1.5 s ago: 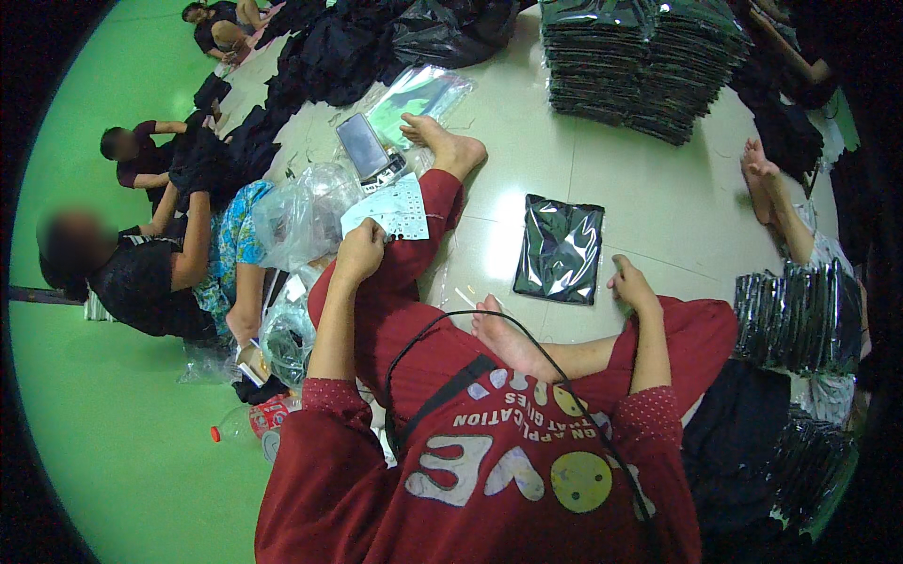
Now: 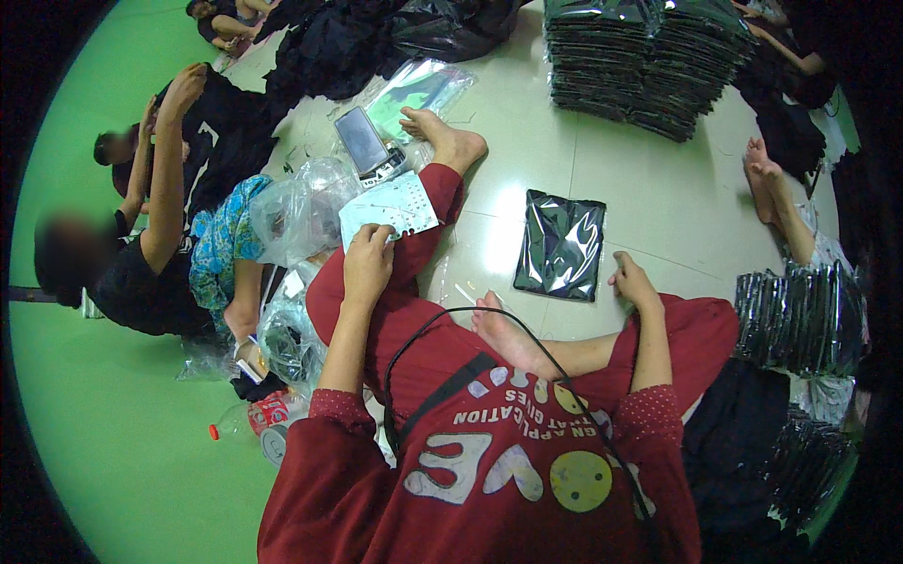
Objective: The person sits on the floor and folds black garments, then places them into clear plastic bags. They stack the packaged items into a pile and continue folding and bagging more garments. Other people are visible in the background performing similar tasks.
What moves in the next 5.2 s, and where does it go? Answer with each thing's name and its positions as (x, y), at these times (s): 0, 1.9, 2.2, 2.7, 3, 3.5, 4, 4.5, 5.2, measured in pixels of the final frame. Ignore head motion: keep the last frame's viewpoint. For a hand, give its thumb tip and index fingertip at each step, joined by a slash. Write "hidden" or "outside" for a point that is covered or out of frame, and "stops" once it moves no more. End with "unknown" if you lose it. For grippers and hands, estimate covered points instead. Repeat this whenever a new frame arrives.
left hand: (391, 244)/(390, 234) (386, 239)/(388, 235) (388, 240)/(390, 233) (391, 239)/(388, 236) (393, 243)/(390, 240) (391, 236)/(388, 233) (389, 239)/(389, 235) (384, 223)/(382, 221) (526, 207)/(527, 200)

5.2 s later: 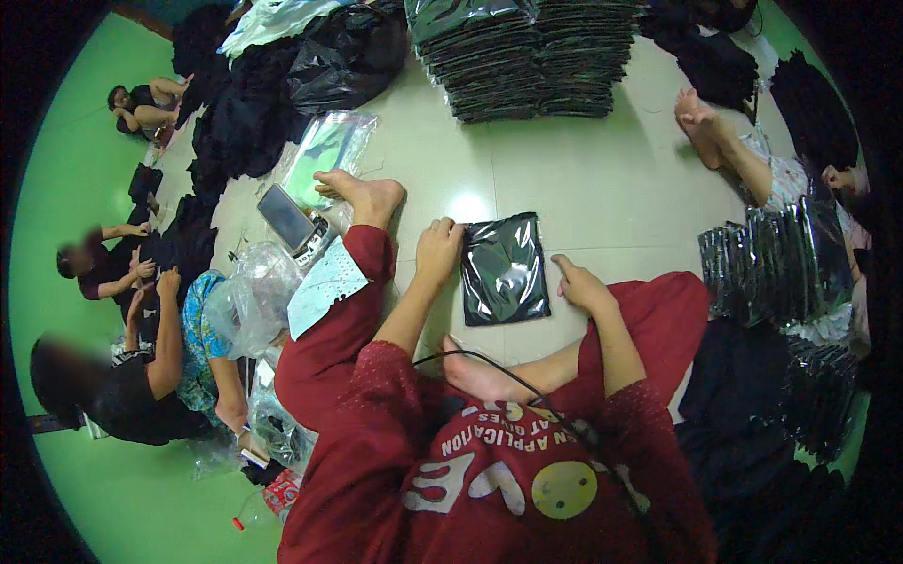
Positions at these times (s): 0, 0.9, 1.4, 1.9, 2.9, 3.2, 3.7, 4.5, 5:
black garment in clear plastic bag: (504, 269) (510, 282) (510, 280) (493, 266) (502, 261) (477, 229) outside (439, 6) outside
left hand: (458, 237)/(458, 230) (452, 269)/(456, 257) (488, 253)/(469, 225) (527, 269)/(508, 230) (468, 238)/(455, 241) (462, 206)/(451, 198) outside outside/(369, 3) outside
right hand: (563, 285)/(555, 260) (555, 274)/(548, 254) (558, 270)/(550, 253) (559, 271)/(550, 252) (558, 277)/(552, 256) (554, 275)/(545, 255) (539, 264)/(532, 247) stops

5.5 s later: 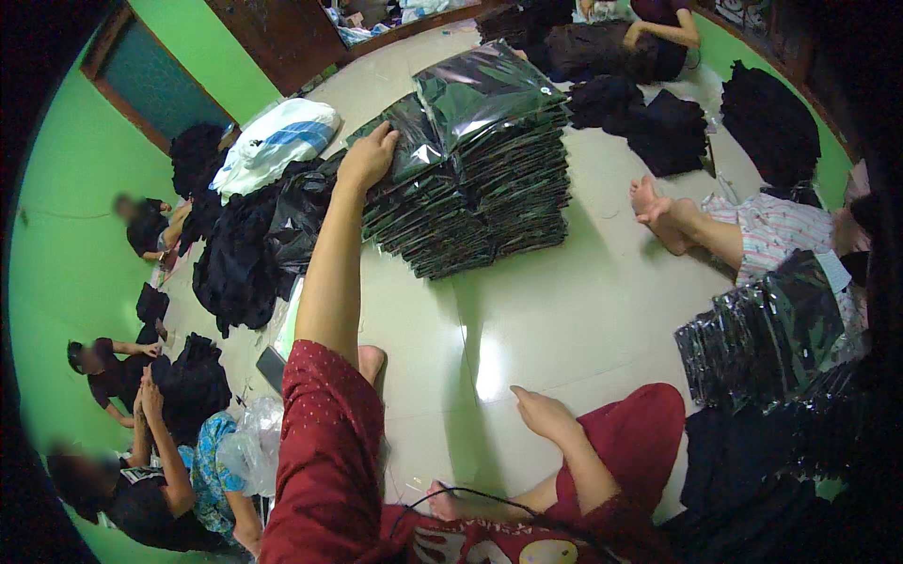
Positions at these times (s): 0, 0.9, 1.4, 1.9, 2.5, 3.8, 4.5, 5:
left hand: (398, 136)/(390, 127) (457, 130)/(422, 118) (466, 133)/(439, 118) (445, 127)/(415, 116) (463, 99)/(445, 100) (522, 85)/(505, 66) (520, 109)/(520, 80) (433, 273)/(434, 237)
right hand: (521, 404)/(513, 386) (457, 82)/(472, 41) (462, 94)/(470, 61) (483, 89)/(486, 53) (543, 28)/(552, 11) (638, 94)/(670, 90) (510, 362)/(486, 328) (533, 387)/(506, 344)

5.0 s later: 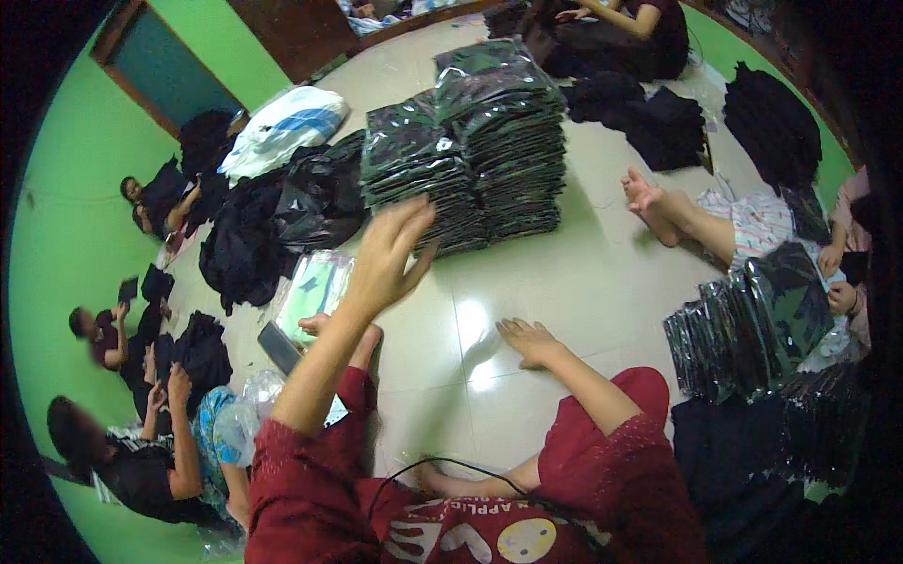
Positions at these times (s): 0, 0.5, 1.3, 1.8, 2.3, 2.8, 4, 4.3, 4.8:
light blue sticker sheet: (333, 410) (322, 410) (245, 432) (281, 432) hidden hidden hidden hidden hidden
black t-shirt: (728, 441) (728, 441) (728, 441) (728, 441) (728, 441) (730, 430) (734, 429) (747, 443) (645, 497)
left hand: (425, 249)/(427, 214) (312, 431)/(296, 414) (230, 459)/(221, 452) (250, 421)/(230, 408) (676, 443)/(676, 443) (690, 436)/(680, 437) (735, 441)/(710, 433) (751, 483)/(739, 450) (568, 495)/(584, 399)
right hand: (523, 369)/(499, 326) (531, 403)/(517, 344) (527, 422)/(513, 366) (508, 418)/(498, 365) (494, 427)/(503, 414) (525, 460)/(532, 445) (525, 464)/(526, 445) (531, 457)/(531, 438) (525, 424)/(518, 405)

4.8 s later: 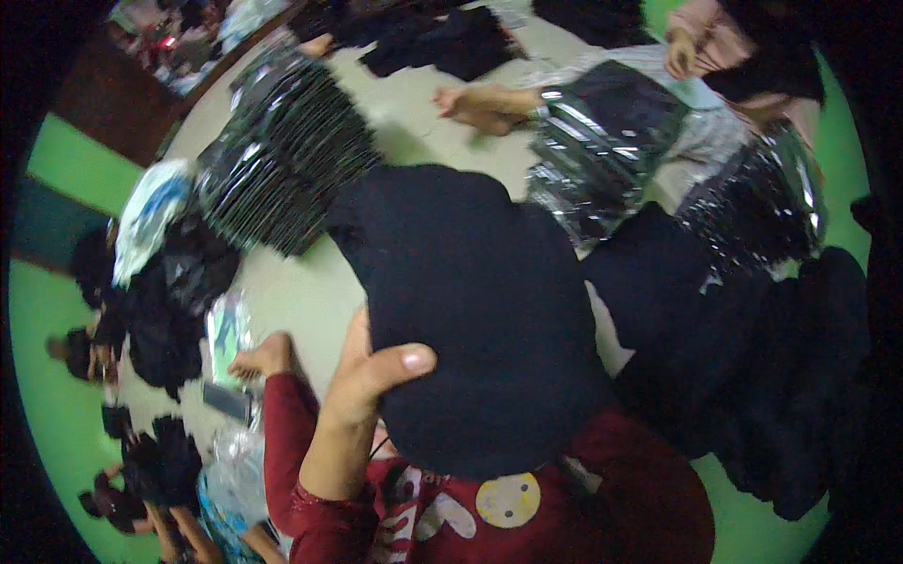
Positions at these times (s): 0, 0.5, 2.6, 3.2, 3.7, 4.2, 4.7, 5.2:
black t-shirt: (473, 313) (356, 321) (391, 334) (393, 333) (393, 320) (397, 326) (407, 327) (398, 332)
left hand: (418, 356)/(417, 275) (338, 350)/(305, 340) (394, 306)/(377, 297) (421, 368)/(388, 337) (378, 392)/(357, 366) (349, 375)/(339, 356) (353, 332)/(331, 327) (360, 363)/(336, 340)
right hand: (455, 354)/(441, 341) (450, 356)/(429, 344) (409, 320)/(385, 274) (430, 312)/(398, 294) (437, 304)/(410, 289) (442, 311)/(416, 288) stops

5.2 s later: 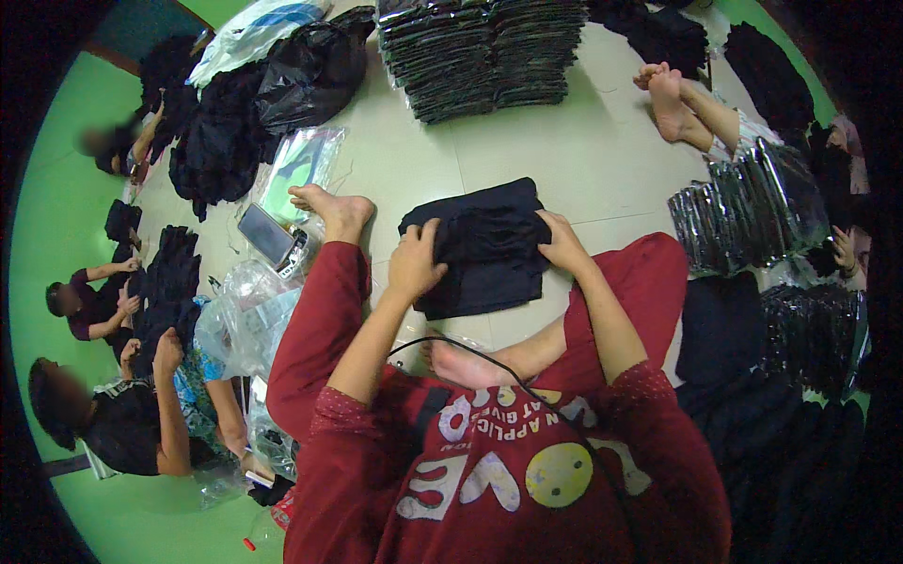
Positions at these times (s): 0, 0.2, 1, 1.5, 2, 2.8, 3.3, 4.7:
black t-shirt: (476, 248) (470, 238) (387, 140) (489, 188) (489, 188) (489, 188) (489, 188) (498, 241)
left hand: (445, 259)/(433, 224) (380, 225)/(376, 200) (209, 159)/(222, 121) (547, 269)/(555, 226) (479, 344)/(475, 319) (497, 351)/(481, 344) (502, 367)/(486, 364) (412, 200)/(412, 184)
right hand: (542, 246)/(535, 210) (554, 221)/(529, 191) (537, 29)/(471, 1) (601, 84)/(575, 41) (555, 98)/(563, 41) (540, 302)/(534, 269) (545, 345)/(547, 342) (547, 228)/(529, 208)

